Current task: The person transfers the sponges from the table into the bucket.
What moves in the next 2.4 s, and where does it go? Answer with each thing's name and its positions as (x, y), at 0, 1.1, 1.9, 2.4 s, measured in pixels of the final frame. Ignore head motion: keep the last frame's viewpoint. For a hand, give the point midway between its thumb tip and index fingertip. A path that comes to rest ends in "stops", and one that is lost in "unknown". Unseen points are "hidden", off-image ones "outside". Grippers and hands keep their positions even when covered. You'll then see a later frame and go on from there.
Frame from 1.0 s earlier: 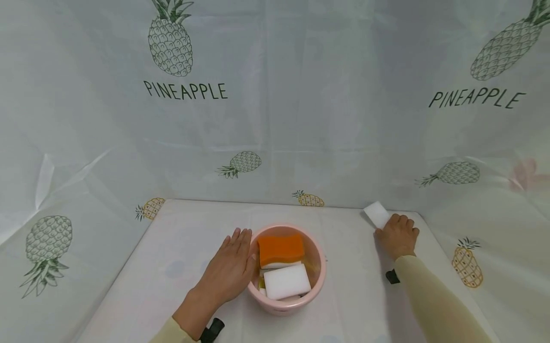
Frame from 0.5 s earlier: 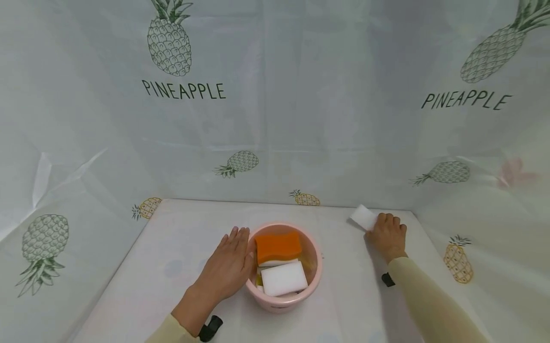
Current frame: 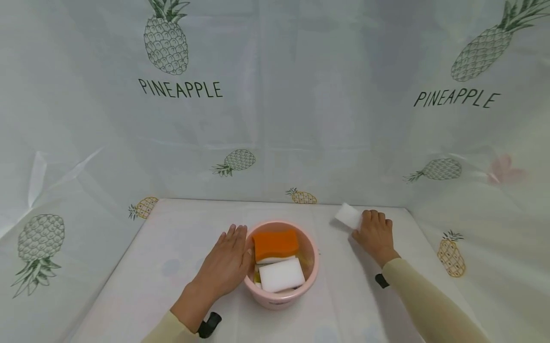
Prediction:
white rectangular sponge: (349, 217) (315, 219) (281, 265) hidden
right hand: (366, 227) (331, 228) (295, 272) unknown

